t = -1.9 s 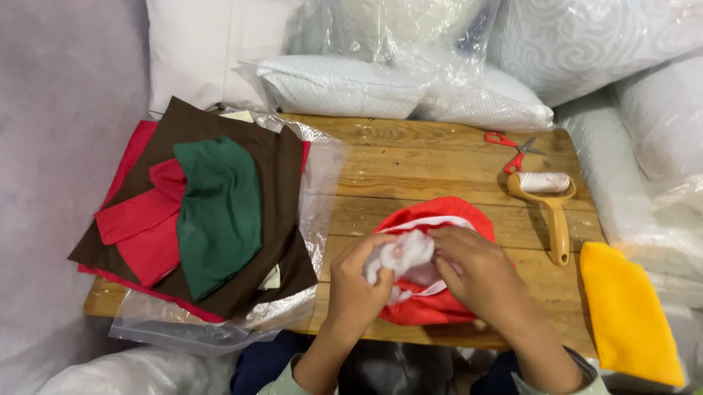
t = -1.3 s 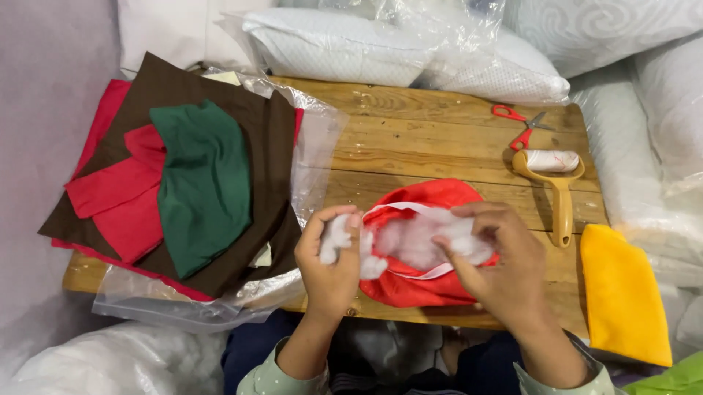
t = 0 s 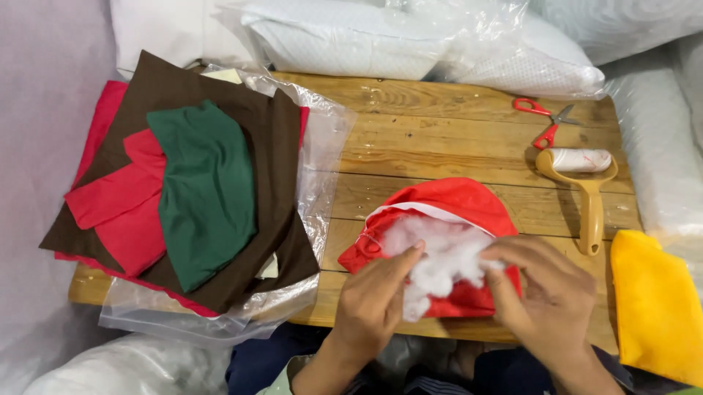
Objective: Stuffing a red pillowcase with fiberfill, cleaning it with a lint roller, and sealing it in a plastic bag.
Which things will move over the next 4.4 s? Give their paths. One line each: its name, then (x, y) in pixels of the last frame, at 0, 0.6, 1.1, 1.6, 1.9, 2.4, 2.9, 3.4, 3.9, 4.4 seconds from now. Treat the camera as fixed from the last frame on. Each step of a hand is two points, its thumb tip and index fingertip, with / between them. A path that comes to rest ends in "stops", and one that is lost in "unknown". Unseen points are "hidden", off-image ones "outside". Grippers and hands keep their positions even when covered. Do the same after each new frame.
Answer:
red zippered pillowcase: (437, 246) (436, 240) (447, 243) (445, 247) (445, 247) (445, 247) (449, 251) (451, 253) (444, 263) (445, 264)
white fiberfill clump: (444, 263) (440, 236) (391, 254) (411, 282) (445, 263) (433, 237) (402, 251) (410, 247) (395, 252) hidden
left hand: (395, 274)/(418, 248) (418, 245)/(433, 240) (377, 236)/(369, 204) (410, 297)/(419, 238) (407, 269)/(418, 273) (406, 243)/(384, 211) (380, 240)/(384, 218) (394, 252)/(394, 224) (375, 253)/(371, 216) (358, 280)/(374, 256)
right hand: (487, 258)/(482, 259) (472, 247)/(463, 245) (439, 254)/(430, 243) (435, 300)/(407, 282) (490, 265)/(460, 267) (495, 251)/(463, 237) (420, 268)/(406, 255) (428, 263)/(414, 255) (421, 261)/(405, 248) (428, 262)/(428, 261)

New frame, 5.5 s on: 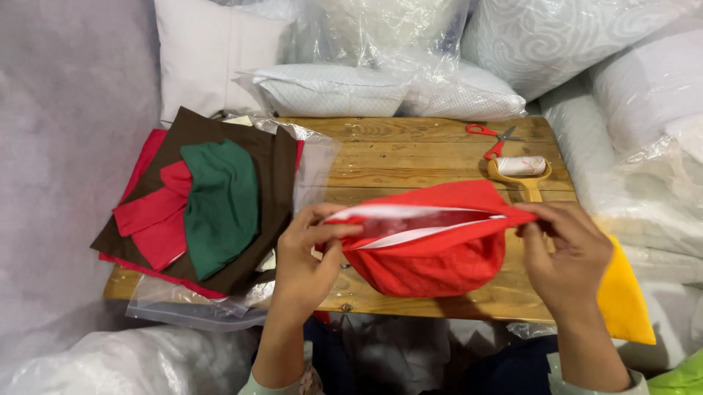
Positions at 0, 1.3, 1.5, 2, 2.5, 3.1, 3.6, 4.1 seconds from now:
red zippered pillowcase: (428, 239) (377, 212) (367, 216) (370, 220) (430, 227) (422, 172) (447, 233) (434, 204)
left hand: (329, 240)/(361, 227) (379, 210)/(380, 207) (384, 215)/(388, 205) (393, 227)/(391, 231) (315, 199)/(315, 204) (282, 231)/(286, 236) (389, 180)/(370, 195) (402, 243)/(389, 184)
right hand: (536, 221)/(520, 204) (453, 195)/(443, 184) (437, 208)/(427, 205) (433, 227)/(419, 220) (568, 207)/(560, 191) (542, 219)/(523, 217) (484, 178)/(508, 173) (465, 199)/(479, 158)

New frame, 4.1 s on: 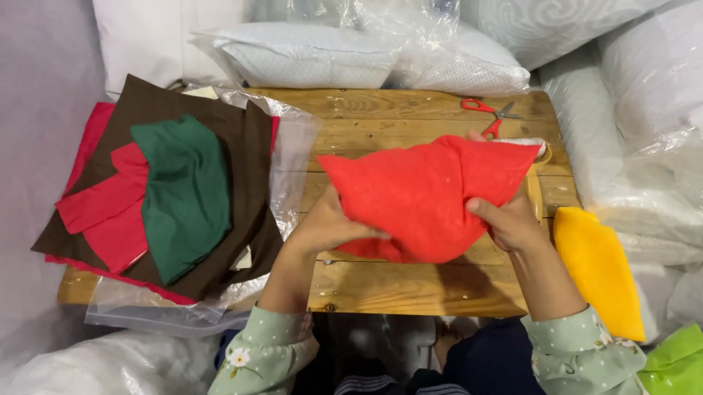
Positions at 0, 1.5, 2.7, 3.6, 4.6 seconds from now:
red zippered pillowcase: (426, 197) (386, 228) (386, 228) (391, 185) (390, 203)
left hand: (390, 246)/(376, 174) (331, 181)/(299, 147) (390, 227)/(379, 190) (303, 238)/(352, 226) (423, 271)/(423, 222)
right hand: (461, 196)/(478, 145) (550, 150)/(587, 127) (397, 208)/(403, 177) (478, 227)/(461, 216) (533, 203)/(551, 173)

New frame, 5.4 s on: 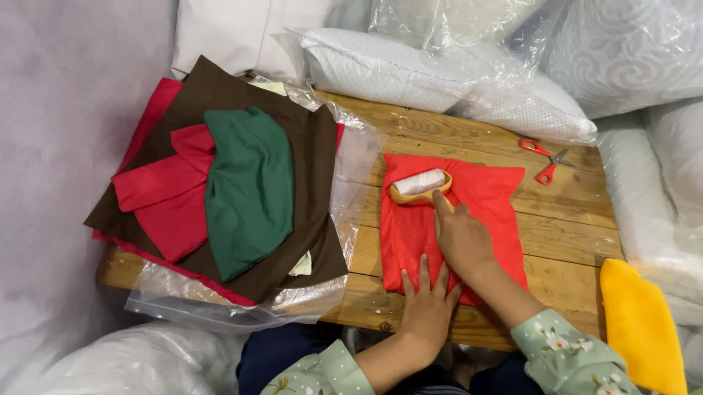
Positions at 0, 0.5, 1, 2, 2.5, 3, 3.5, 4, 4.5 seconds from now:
red zippered pillowcase: (453, 228) (449, 229) (454, 230) (467, 245) (484, 295) (472, 231) (466, 232) (490, 267) (485, 261)
lint roller with tan handle: (424, 193) (412, 172) (426, 227) (436, 237) (484, 318) (471, 220) (499, 198) (468, 221) (443, 220)
left hand: (448, 309)/(461, 284) (445, 309)/(464, 279) (447, 312)/(458, 281) (464, 315)/(452, 308) (478, 265)/(484, 239) (443, 258)/(429, 216) (432, 267)/(431, 253) (505, 335)/(504, 304) (485, 337)/(489, 307)
right hand: (438, 217)/(439, 192) (426, 192)/(429, 169) (438, 258)/(438, 231) (451, 270)/(447, 247) (518, 351)/(497, 325) (490, 246)/(483, 226) (526, 225)/(519, 206) (500, 248)/(490, 221) (459, 246)/(456, 221)

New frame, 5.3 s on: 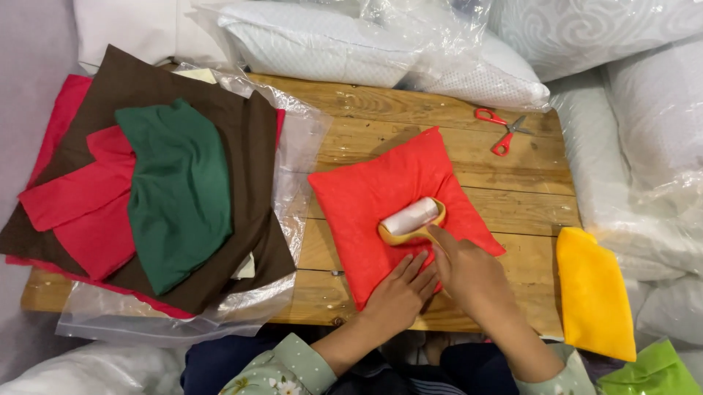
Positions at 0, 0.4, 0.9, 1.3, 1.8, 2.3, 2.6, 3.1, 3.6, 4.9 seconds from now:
red zippered pillowcase: (398, 215) (402, 218) (394, 220) (399, 221) (405, 226) (405, 222) (407, 231) (409, 223) (405, 230) (410, 226)
lint roller with tan handle: (414, 226) (399, 182) (435, 198) (427, 188) (430, 137) (435, 204) (430, 155) (466, 109) (437, 140) (450, 164)
right hand: (436, 253)/(432, 226) (418, 209)/(418, 186) (464, 227)/(456, 197) (446, 212)/(445, 189) (444, 153)/(447, 137) (458, 216)/(458, 202) (449, 178)/(449, 159) (489, 135)/(485, 115) (448, 160)/(449, 143) (486, 178)/(476, 160)

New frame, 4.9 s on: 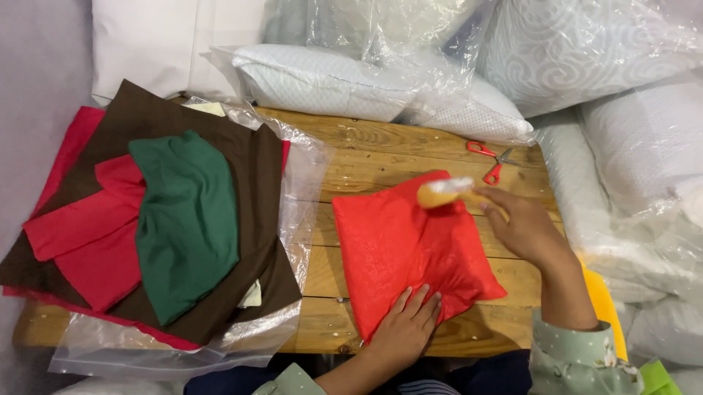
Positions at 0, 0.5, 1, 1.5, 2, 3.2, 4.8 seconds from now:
red zippered pillowcase: (412, 252) (403, 253) (401, 251) (420, 264) (425, 240) (411, 226) (415, 220)
lint roller with tan handle: (450, 193) (413, 183) (418, 234) (476, 160) (482, 152) (410, 219) (439, 216)
left hand: (427, 327)/(440, 303) (428, 328)/(441, 304) (428, 330)/(441, 302) (387, 245)/(382, 223) (371, 228)/(371, 213) (415, 283)/(386, 245) (459, 324)/(461, 322)
right hand: (485, 207)/(475, 190) (429, 202)/(427, 184) (434, 248)/(431, 230) (472, 190)/(479, 197) (466, 197)/(482, 188) (429, 234)/(423, 214) (464, 232)/(450, 211)

